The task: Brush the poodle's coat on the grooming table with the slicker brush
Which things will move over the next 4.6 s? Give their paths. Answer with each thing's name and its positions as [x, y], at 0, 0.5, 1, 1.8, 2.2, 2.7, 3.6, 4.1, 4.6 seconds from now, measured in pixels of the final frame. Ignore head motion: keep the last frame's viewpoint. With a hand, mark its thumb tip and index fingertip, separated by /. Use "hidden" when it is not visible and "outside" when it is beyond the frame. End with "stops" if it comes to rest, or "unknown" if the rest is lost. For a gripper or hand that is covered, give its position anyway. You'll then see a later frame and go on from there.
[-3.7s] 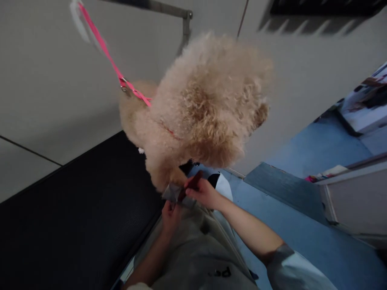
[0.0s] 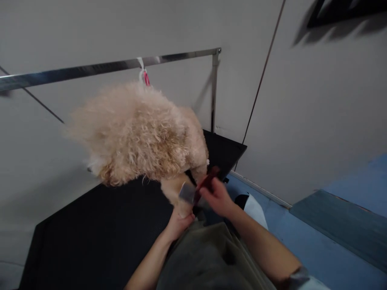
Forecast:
red-handled slicker brush: [198, 188] [202, 174] [195, 175] [202, 177] [185, 207] [184, 217] [183, 184] [177, 194] [183, 183]
apricot poodle: [154, 145] [155, 154] [156, 162] [144, 162] [157, 151] [160, 152] [153, 151] [148, 156] [149, 154]
right hand: [199, 184]/[199, 182] [193, 181]/[193, 180] [190, 184]/[191, 183] [201, 181]/[202, 181] [173, 218]/[178, 222] [173, 227]/[178, 231] [182, 182]/[183, 183] [178, 187]/[180, 187] [177, 187]/[179, 187]

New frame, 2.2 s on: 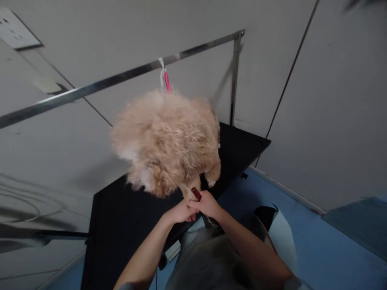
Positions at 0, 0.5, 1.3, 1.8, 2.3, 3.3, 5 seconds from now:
red-handled slicker brush: [198, 197] [197, 205] [198, 176] [192, 184] [198, 175] [197, 179] [195, 185]
apricot poodle: [175, 145] [177, 146] [171, 145] [167, 150] [168, 148] [171, 144] [173, 142]
left hand: [199, 209]/[197, 217] [191, 190]/[191, 190] [143, 207]/[149, 201] [139, 212]/[147, 207] unknown
right hand: [187, 204]/[192, 208] [187, 211]/[191, 215] [197, 174]/[198, 176] [193, 178]/[194, 178] [192, 178]/[194, 179] [190, 179]/[193, 179] [195, 185]/[198, 183]

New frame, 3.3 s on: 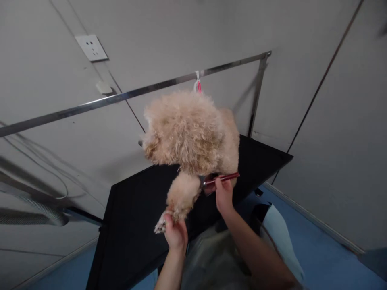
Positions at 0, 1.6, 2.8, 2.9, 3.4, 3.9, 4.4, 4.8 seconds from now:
red-handled slicker brush: [216, 180] [213, 186] [201, 180] [203, 169] [211, 170] [210, 189] [238, 167] [239, 177]
apricot poodle: [193, 145] [197, 143] [233, 126] [240, 125] [271, 127] [290, 135] [297, 124] [295, 118]
left hand: [164, 211]/[171, 202] [175, 206]/[175, 200] [202, 129]/[197, 139] [207, 126]/[200, 138] [244, 114]/[227, 132] [282, 117]/[256, 134] [297, 135]/[279, 149] [307, 141]/[285, 153]
right hand: [210, 180]/[212, 181] [213, 187]/[216, 186] [202, 180]/[199, 181] [203, 175]/[200, 176] [205, 171]/[204, 174] [206, 188]/[207, 193] [223, 179]/[222, 181] [228, 182]/[228, 185]

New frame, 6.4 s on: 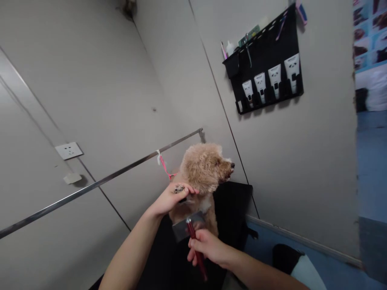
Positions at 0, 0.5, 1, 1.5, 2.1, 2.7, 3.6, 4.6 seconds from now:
red-handled slicker brush: [192, 235] [195, 214] [194, 241] [205, 237] [197, 249] [200, 260] [182, 228] [189, 247]
apricot poodle: [198, 179] [204, 178] [207, 180] [212, 181] [206, 183] [201, 182] [194, 179] [195, 182]
left hand: [192, 187]/[194, 191] [197, 185]/[199, 190] [212, 188]/[211, 194] [227, 189]/[223, 194] [214, 193]/[214, 197] [192, 185]/[194, 190] [162, 187]/[163, 192] [161, 168]/[162, 174]
right hand: [186, 231]/[189, 235] [186, 234]/[189, 236] [187, 240]/[190, 247] [195, 244]/[197, 247] [192, 248]/[195, 252] [193, 255]/[197, 261] [182, 242]/[182, 244] [184, 244]/[186, 249]

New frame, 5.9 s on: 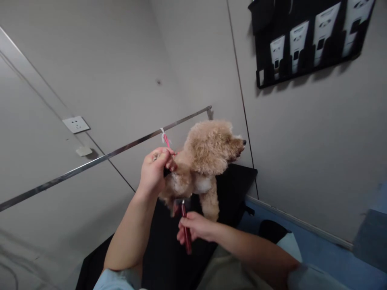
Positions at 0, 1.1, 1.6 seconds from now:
red-handled slicker brush: [184, 216] [192, 203] [189, 231]
apricot poodle: [203, 163] [210, 163] [211, 165]
left hand: [171, 150]/[172, 156] [186, 151]/[189, 158] [196, 153]/[199, 161]
right hand: [179, 222]/[181, 231] [190, 222]/[188, 229] [187, 225]/[188, 235]

